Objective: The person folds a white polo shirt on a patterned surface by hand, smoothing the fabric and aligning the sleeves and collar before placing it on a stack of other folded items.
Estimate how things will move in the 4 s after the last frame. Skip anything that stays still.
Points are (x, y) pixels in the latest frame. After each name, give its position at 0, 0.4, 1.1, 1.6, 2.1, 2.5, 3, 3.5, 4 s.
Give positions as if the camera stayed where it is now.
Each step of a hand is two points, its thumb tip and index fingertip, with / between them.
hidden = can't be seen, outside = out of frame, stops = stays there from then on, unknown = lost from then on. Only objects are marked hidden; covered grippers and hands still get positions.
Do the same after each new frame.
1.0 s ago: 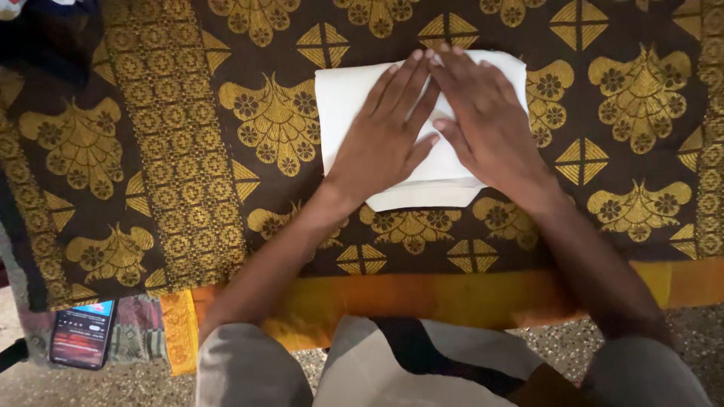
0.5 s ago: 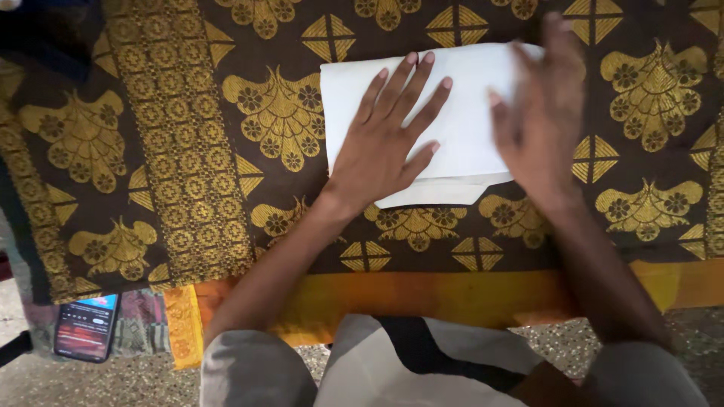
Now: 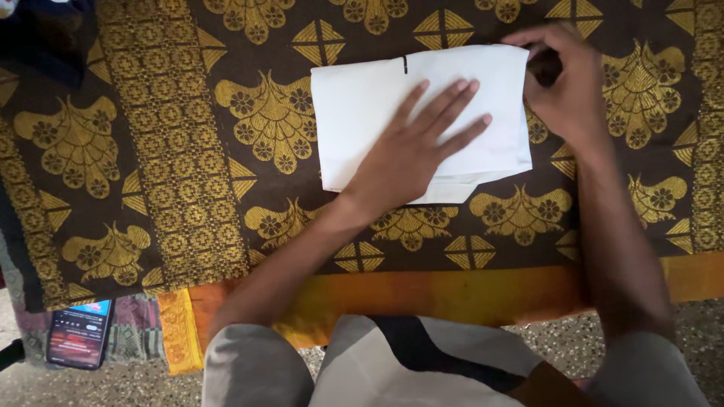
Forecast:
white polo shirt with black trim: (421, 121) (421, 122) (425, 123) (425, 123) (422, 123) (427, 80) (429, 109) (433, 117) (435, 120)
left hand: (425, 143)/(491, 110) (430, 148)/(492, 118) (429, 153)/(478, 139) (355, 75)/(342, 63) (338, 83)/(322, 78) (328, 49)/(324, 35) (347, 174)/(351, 176) (340, 194)/(347, 179) (334, 188)/(338, 182)
right hand: (512, 67)/(511, 47) (516, 53)/(515, 44) (475, 89)/(460, 69) (479, 84)/(493, 30) (499, 62)/(513, 61) (544, 44)/(543, 22) (522, 150)/(506, 154) (524, 176)/(514, 169) (519, 183)/(525, 181)

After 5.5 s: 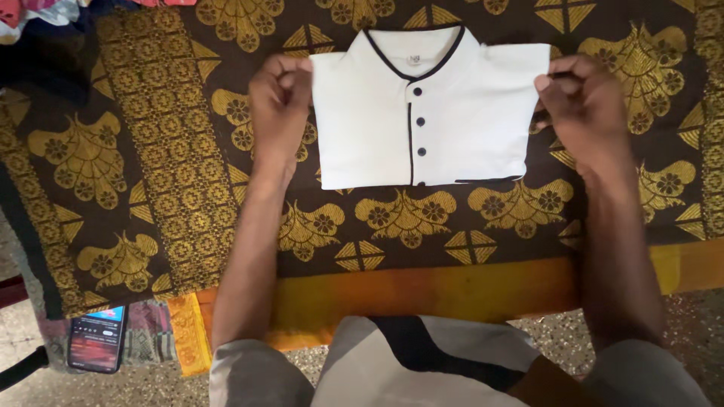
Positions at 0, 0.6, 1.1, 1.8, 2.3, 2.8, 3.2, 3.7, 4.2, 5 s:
white polo shirt with black trim: (425, 115) (426, 120) (424, 124) (564, 201) outside outside outside outside outside outside
left hand: (311, 67)/(318, 77) (305, 96)/(304, 93) (352, 175)/(348, 161) (493, 212)/(490, 188) outside (710, 187)/(697, 171) (702, 218)/outside (682, 212)/(723, 187) (678, 214)/outside (674, 214)/outside
right hand: (534, 86)/(540, 80) (526, 113)/(538, 104) (504, 148)/(509, 141) (677, 229)/(677, 216) outside unknown

